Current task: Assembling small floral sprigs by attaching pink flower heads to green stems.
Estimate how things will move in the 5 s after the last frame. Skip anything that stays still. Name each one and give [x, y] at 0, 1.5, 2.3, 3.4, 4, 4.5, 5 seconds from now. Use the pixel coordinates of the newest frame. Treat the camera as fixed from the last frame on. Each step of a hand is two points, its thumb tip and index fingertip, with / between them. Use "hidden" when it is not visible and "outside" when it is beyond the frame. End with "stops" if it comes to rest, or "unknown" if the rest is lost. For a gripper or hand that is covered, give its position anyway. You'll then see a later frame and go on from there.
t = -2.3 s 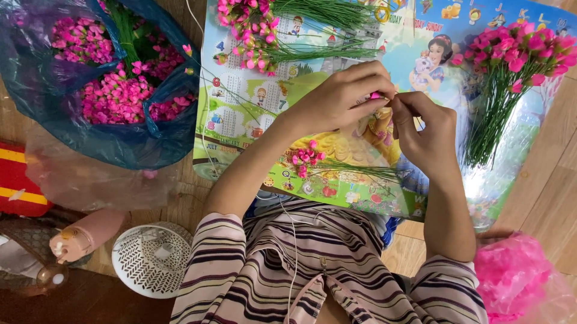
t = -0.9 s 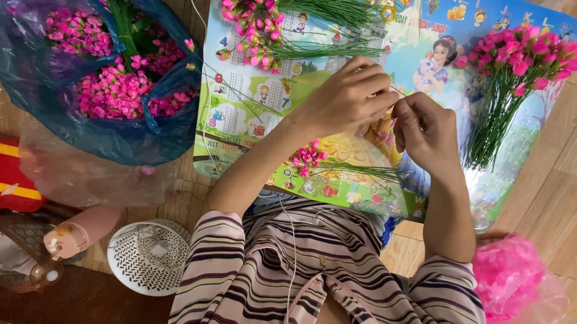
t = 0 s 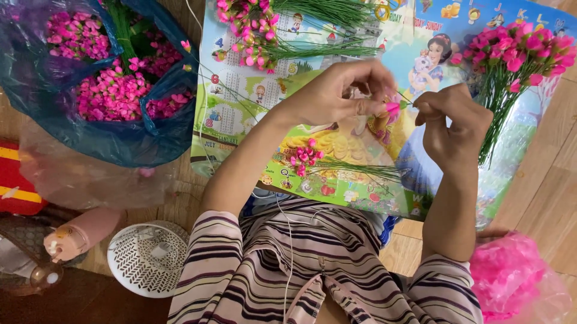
pink bud sprig on thin green stem: [402, 105] [389, 106] [390, 105] [389, 105] [393, 94] [398, 92] [393, 95]
left hand: [384, 114]/[388, 97] [382, 116]/[394, 107] [383, 116]/[395, 108] [382, 116]/[396, 103] [380, 99]/[398, 92] [381, 75]/[388, 77] [384, 102]/[390, 94]
right hand: [428, 112]/[413, 105] [413, 112]/[403, 105] [411, 107]/[404, 111] [415, 117]/[403, 111] [418, 108]/[404, 102] [421, 96]/[415, 103] [410, 99]/[403, 100]

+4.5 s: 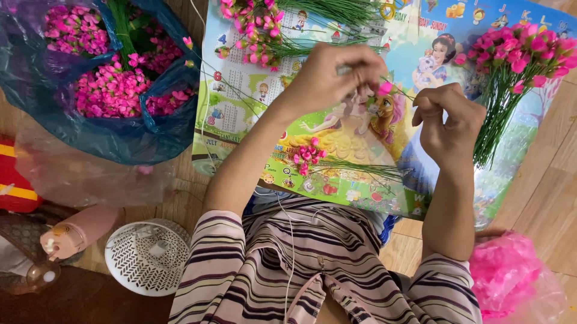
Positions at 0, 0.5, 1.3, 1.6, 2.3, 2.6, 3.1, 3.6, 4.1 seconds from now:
pink bud sprig on thin green stem: [398, 93] [393, 95] [395, 109] [405, 118] [406, 115] [406, 113] [359, 143] hidden hidden
left hand: [382, 75]/[389, 77] [385, 102]/[391, 94] [378, 106]/[388, 101] [380, 107]/[385, 104] [392, 96]/[377, 94] [384, 71]/[368, 82] [388, 73]/[373, 86] [390, 161]/[374, 163] [389, 158]/[386, 160]
right hand: [421, 97]/[415, 104] [410, 100]/[403, 101] [422, 118]/[408, 120] [444, 125]/[428, 130] [434, 138]/[429, 139] [434, 137]/[430, 138] [406, 155]/[400, 145] [353, 74]/[349, 59] [339, 52]/[336, 48]

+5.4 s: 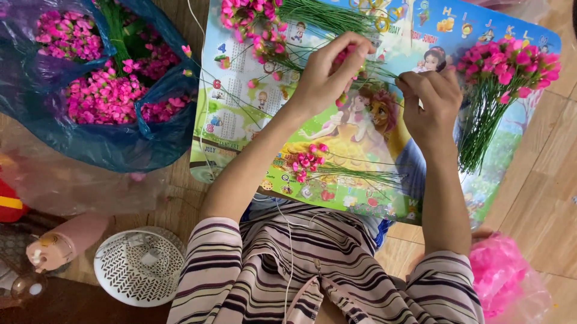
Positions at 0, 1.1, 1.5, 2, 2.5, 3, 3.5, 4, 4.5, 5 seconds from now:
small bunch of stemmed pink buds: [356, 65] [345, 52] [313, 35] [304, 27] [337, 43] [351, 55] [342, 50] [337, 49] stops
pink bud sprig on thin green stem: hidden [377, 58] [387, 57] [389, 63] [394, 65] [393, 61] [381, 75] [382, 92] [377, 93] [377, 101]
left hand: [364, 52]/[375, 56] [355, 41]/[341, 60] [305, 8]/[305, 19] outside/[283, 5] [333, 21]/[336, 21] [355, 49]/[355, 43] [368, 78]/[374, 56] [381, 94]/[385, 85] [379, 86]/[367, 89] [381, 93]/[372, 96]
right hand: [402, 77]/[401, 78] [390, 81]/[393, 78] [405, 79]/[404, 74] [413, 80]/[410, 73] [416, 81]/[416, 77] [409, 81]/[412, 78] [403, 86]/[403, 83] [386, 98]/[387, 96] [381, 101]/[383, 97] [383, 105]/[381, 108]

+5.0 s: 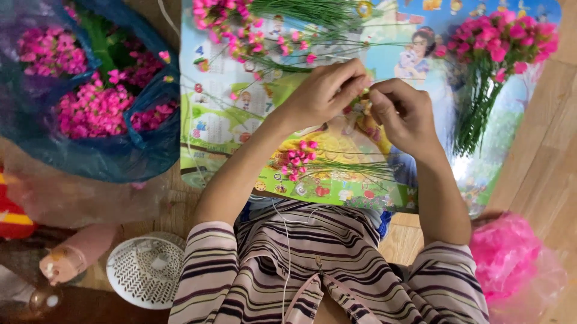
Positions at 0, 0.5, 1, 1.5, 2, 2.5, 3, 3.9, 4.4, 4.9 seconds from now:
left hand: [367, 84]/[359, 87] [371, 92]/[356, 98] [368, 79]/[351, 97] [366, 81]/[349, 106] [368, 82]/[357, 103] [379, 101]/[385, 82] [365, 96]/[367, 88] [370, 104]/[365, 90] [367, 97]/[371, 90] [365, 97]/[374, 89]
right hand: [374, 95]/[372, 98] [375, 91]/[367, 99] [376, 91]/[368, 102] [375, 91]/[369, 109] [381, 90]/[369, 106] [382, 99]/[378, 95] [383, 91]/[379, 94] [392, 83]/[382, 95] [392, 89]/[383, 96] [393, 101]/[386, 97]

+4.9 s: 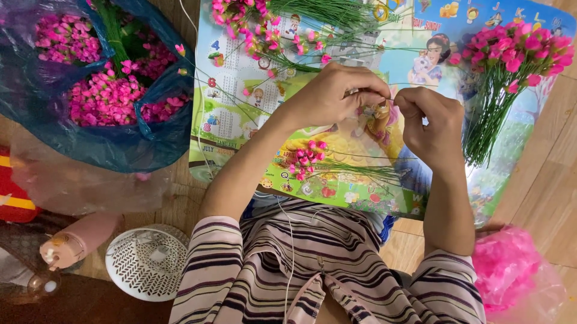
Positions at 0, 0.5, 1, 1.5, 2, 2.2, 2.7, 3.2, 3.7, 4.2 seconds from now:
pink bud sprig on thin green stem: [390, 99] [389, 99] [391, 98] [383, 98] [351, 138] [351, 147] [353, 147] hidden hidden hidden
pink flower head with green stem: hidden hidden hidden hidden [331, 93] [331, 93] [331, 93] [334, 93] [373, 92] [375, 99]
left hand: [380, 101]/[389, 94] [381, 93]/[385, 103] [381, 98]/[393, 94] [377, 95]/[380, 100] [317, 129]/[335, 144] [312, 139]/[328, 154] [319, 151]/[325, 148] [331, 100]/[331, 84] [371, 95]/[374, 89] [373, 101]/[370, 101]
right hand: [406, 107]/[400, 102] [404, 89]/[392, 104] [403, 90]/[392, 102] [396, 93]/[385, 103] [395, 139]/[373, 144] [399, 150]/[378, 155] [387, 148]/[383, 151] [357, 105]/[353, 91] [374, 84]/[379, 90] [381, 95]/[382, 97]

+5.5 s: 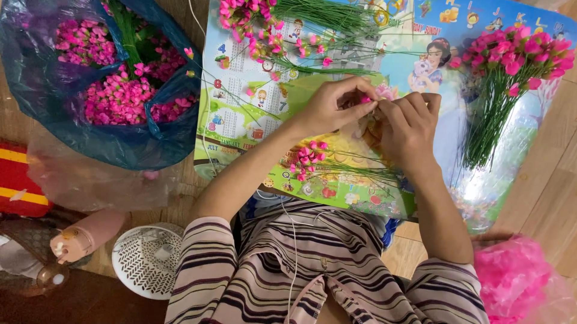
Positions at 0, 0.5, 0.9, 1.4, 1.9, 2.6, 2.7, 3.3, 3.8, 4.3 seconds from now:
pink flower head with green stem: [371, 102] [372, 110] [368, 110] [364, 110] [365, 110] [374, 105] [373, 105] [374, 108] [371, 114] [370, 112]
left hand: [372, 104]/[377, 96] [367, 110]/[373, 108] [371, 118]/[372, 108] [368, 117]/[373, 110] [370, 121]/[366, 118] [370, 105]/[375, 103] [369, 108]/[374, 106] [368, 102]/[364, 112] [366, 107]/[363, 122] [372, 117]/[378, 109]
right hand: [386, 96]/[378, 106] [397, 99]/[381, 109] [390, 103]/[378, 115] [383, 105]/[377, 114] [387, 104]/[380, 113] [389, 104]/[384, 111] [388, 105]/[384, 111] [379, 108]/[375, 110] [380, 114]/[370, 119] [381, 114]/[376, 116]

